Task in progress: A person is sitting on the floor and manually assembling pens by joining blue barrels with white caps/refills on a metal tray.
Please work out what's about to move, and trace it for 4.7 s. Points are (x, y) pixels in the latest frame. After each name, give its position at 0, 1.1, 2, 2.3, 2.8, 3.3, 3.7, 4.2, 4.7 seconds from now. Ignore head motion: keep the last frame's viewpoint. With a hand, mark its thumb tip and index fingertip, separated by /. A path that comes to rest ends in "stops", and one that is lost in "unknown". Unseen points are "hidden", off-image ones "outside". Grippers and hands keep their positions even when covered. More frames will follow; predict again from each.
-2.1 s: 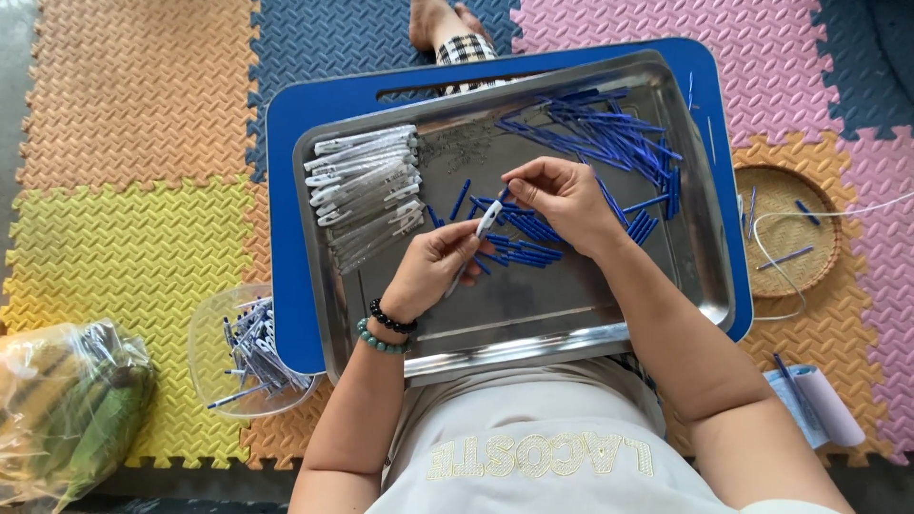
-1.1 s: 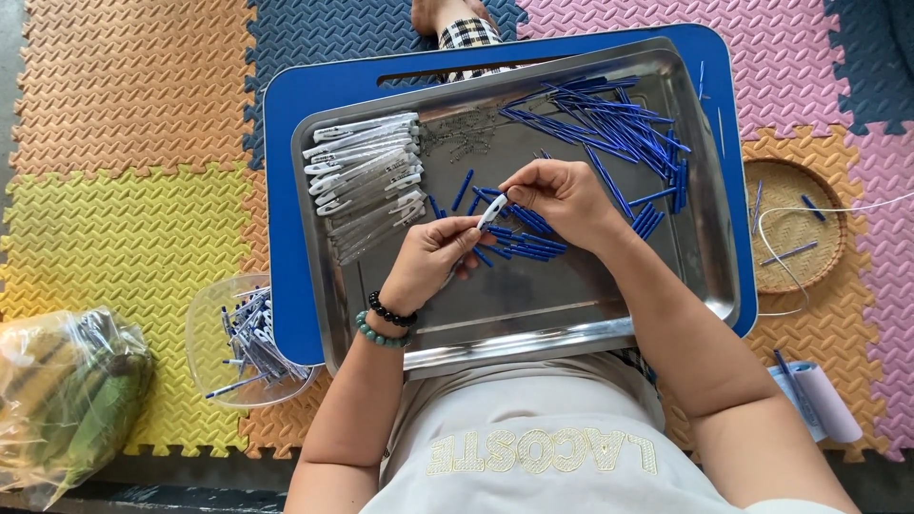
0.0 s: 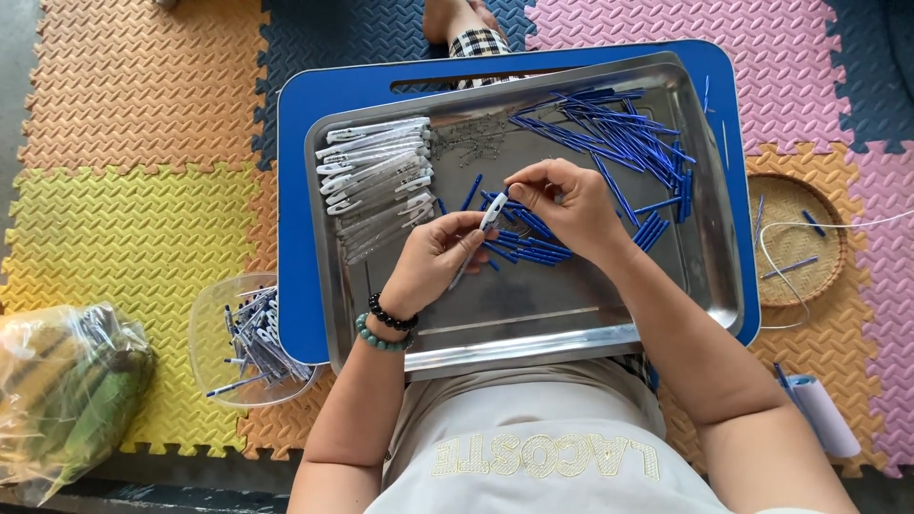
clear pen barrel with white clip: hidden hidden (393, 212) (491, 213) (499, 240) (494, 233) (482, 221) (491, 241) (501, 254)
thin blue ink refill: hidden hidden hidden hidden hidden hidden (560, 193) (554, 168) (573, 146)
left hand: (480, 232)/(489, 219) (232, 292)/(214, 277) (402, 233)/(401, 214) (501, 226)/(493, 177) (505, 251)/(504, 204) (492, 235)/(493, 202) (478, 222)/(475, 189) (488, 238)/(474, 176) (499, 251)/(491, 192)
right hand: (516, 188)/(509, 184) (498, 147)/(495, 142) (506, 164)/(504, 156) (529, 160)/(519, 148) (520, 187)/(519, 177) (570, 168)/(569, 163) (563, 190)/(565, 183) (562, 165)/(545, 156) (559, 159)/(568, 120)

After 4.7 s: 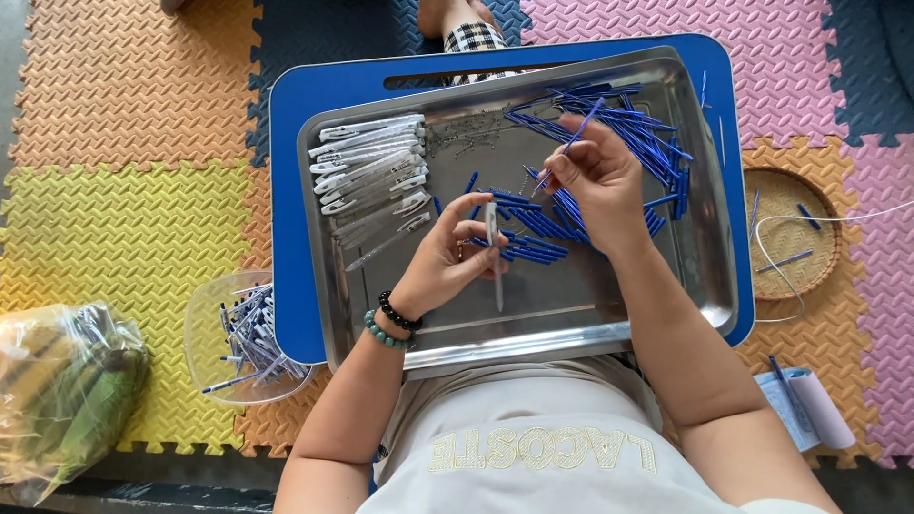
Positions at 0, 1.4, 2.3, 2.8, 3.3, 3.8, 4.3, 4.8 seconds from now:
clear pen barrel with white clip: (496, 254) (478, 241) (471, 247) (485, 256) (477, 247) (476, 244) (478, 246) (239, 259)
left hand: (493, 251)/(485, 191) (477, 238)/(469, 181) (474, 244)/(480, 198) (486, 255)/(495, 228) (481, 242)/(486, 226) (480, 239)/(483, 226) (481, 242)/(487, 228) (250, 267)/(245, 250)
right hand: (554, 159)/(563, 119) (516, 209)/(520, 202) (526, 190)/(522, 185) (523, 185)/(525, 176) (516, 194)/(513, 194) (514, 190)/(514, 199) (514, 197)/(509, 199) (512, 177)/(506, 177)

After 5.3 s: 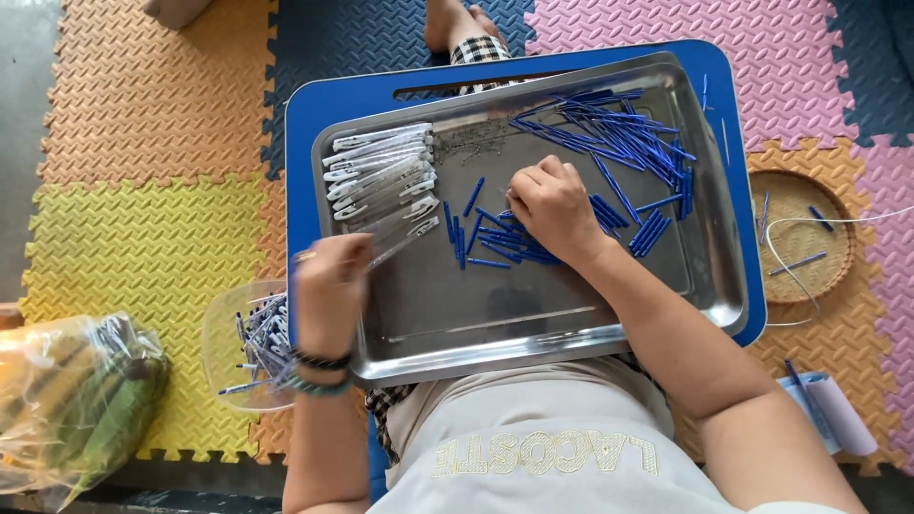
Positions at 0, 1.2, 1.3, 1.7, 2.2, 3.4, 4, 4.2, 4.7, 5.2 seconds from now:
clear pen barrel with white clip: (400, 244) (494, 239) (494, 240) (487, 242) (486, 247) (469, 235) (476, 235) (481, 240) (474, 236) (486, 252)
thin blue ink refill: hidden hidden hidden hidden hidden (557, 171) (527, 190) (534, 179) hidden hidden
left hand: (366, 253)/(373, 239) (500, 247)/(499, 205) (499, 247)/(498, 206) (496, 244)/(493, 207) (494, 247)/(494, 214) (476, 233)/(472, 196) (481, 243)/(484, 207) (481, 250)/(489, 216) (475, 236)/(462, 182) (489, 255)/(482, 200)
right hand: (511, 190)/(516, 195) (518, 191)/(521, 180) (515, 193)/(519, 182) (510, 206)/(509, 192) (519, 201)/(512, 195) (545, 172)/(538, 171) (527, 183)/(517, 187) (524, 180)/(517, 188) (521, 210)/(524, 204) (523, 196)/(523, 190)

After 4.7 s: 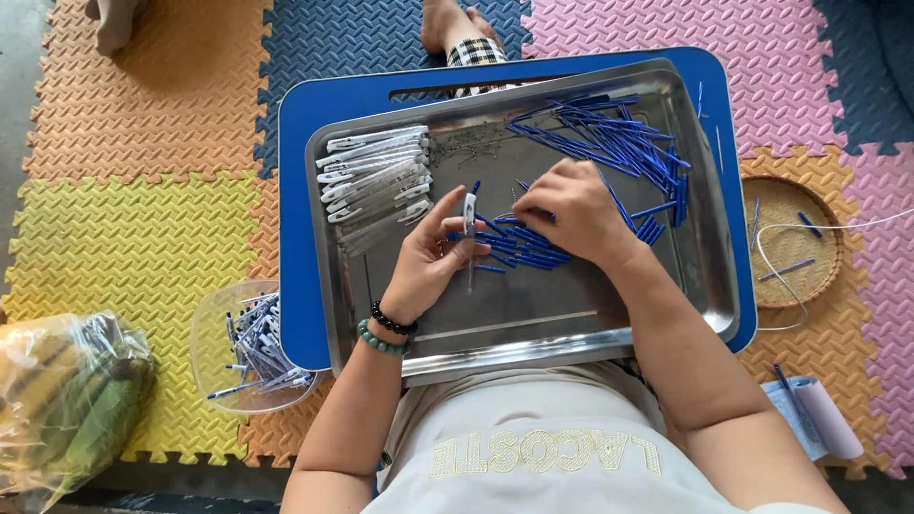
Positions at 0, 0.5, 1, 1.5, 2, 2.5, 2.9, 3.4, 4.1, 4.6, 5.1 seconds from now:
clear pen barrel with white clip: (470, 241) (481, 257) (490, 269) (486, 263) (483, 254) (480, 255) (482, 258) (478, 257) (222, 288) hidden hidden
short blue pen tube: hidden (515, 197) (518, 208) (513, 206) (509, 203) (504, 209) (505, 209) (499, 208) hidden hidden hidden
left hand: (470, 240)/(458, 186) (484, 260)/(477, 204) (493, 271)/(498, 218) (488, 261)/(496, 231) (484, 251)/(491, 227) (484, 252)/(488, 228) (483, 251)/(491, 230) (479, 248)/(486, 226) (230, 288)/(220, 280) (354, 239)/(362, 220) (406, 239)/(401, 226)
right hand: (516, 215)/(520, 209) (519, 201)/(519, 195) (516, 208)/(517, 186) (519, 194)/(519, 185) (518, 197)/(513, 193) (511, 205)/(509, 204) (511, 204)/(507, 200) (508, 200)/(502, 209) (515, 201)/(519, 195) (520, 194)/(515, 182) (524, 198)/(515, 192)

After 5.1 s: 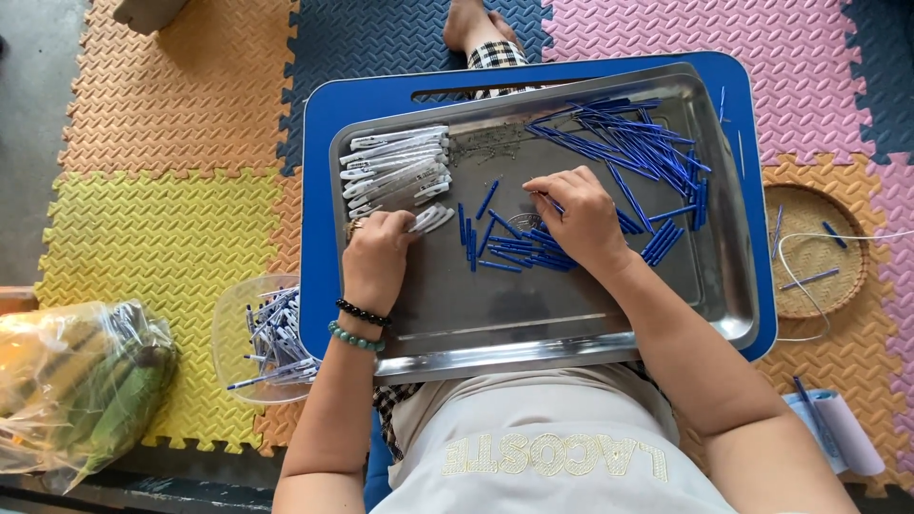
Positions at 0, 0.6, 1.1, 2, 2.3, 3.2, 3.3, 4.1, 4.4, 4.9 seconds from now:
clear pen barrel with white clip: (400, 233) (507, 257) (502, 257) (491, 253) (496, 260) (491, 276) (495, 284) (470, 230) (487, 249) (499, 261)
short blue pen tube: hidden hidden hidden hidden hidden hidden hidden (506, 213) (528, 183) (527, 194)
thin blue ink refill: hidden hidden hidden (560, 204) (536, 205) hidden hidden hidden hidden hidden
left hand: (416, 233)/(412, 219) (511, 249)/(509, 199) (511, 253)/(510, 213) (495, 243)/(493, 206) (502, 253)/(504, 216) (504, 273)/(517, 237) (506, 278)/(522, 247) (468, 222)/(456, 174) (489, 244)/(489, 205) (503, 256)/(508, 219)
right hand: (533, 194)/(524, 187) (532, 191)/(535, 176) (513, 209)/(518, 199) (559, 197)/(562, 189) (522, 202)/(522, 201) (518, 237)/(522, 229) (511, 241)/(501, 229) (511, 216)/(514, 212) (529, 185)/(533, 150) (527, 190)/(523, 165)

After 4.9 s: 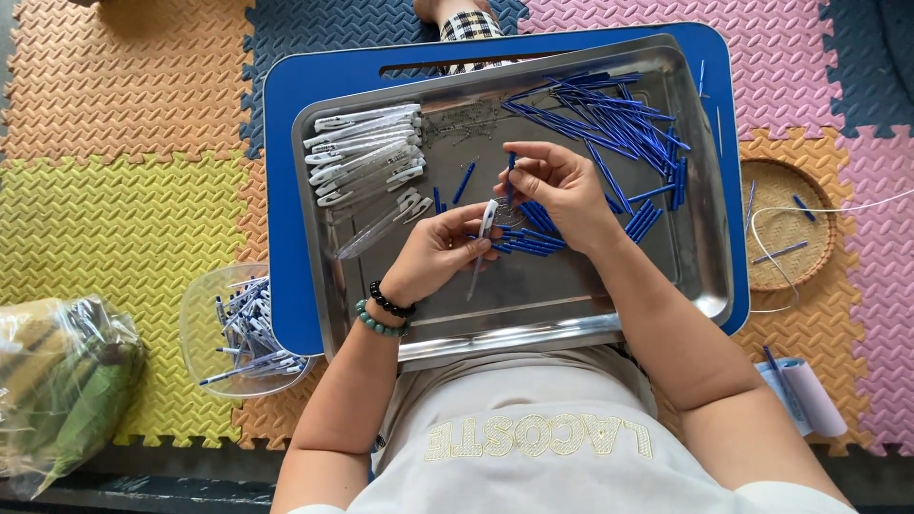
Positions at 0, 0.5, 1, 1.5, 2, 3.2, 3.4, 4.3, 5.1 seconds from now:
clear pen barrel with white clip: (481, 247) (472, 247) (475, 250) (472, 245) (476, 227) (436, 201) (274, 204) hidden hidden
clear pen barrel with white clip: (378, 223) (378, 223) (378, 223) (378, 223) (378, 223) (378, 223) (378, 223) (381, 225) (452, 217)
short blue pen tube: (510, 177) (497, 202) (508, 190) (505, 192) (514, 176) hidden hidden hidden hidden
left hand: (485, 242)/(490, 203) (478, 242)/(483, 202) (481, 245)/(489, 213) (478, 237)/(487, 217) (470, 233)/(479, 219) (436, 212)/(444, 198) (284, 224)/(281, 208) (395, 231)/(393, 216) (465, 229)/(469, 203)
right hand: (510, 173)/(505, 147) (504, 196)/(496, 192) (517, 175)/(512, 169) (513, 182)/(509, 174) (523, 165)/(517, 163) (513, 167)/(511, 167) (505, 179)/(499, 171) (480, 168)/(489, 161) (515, 168)/(512, 158)

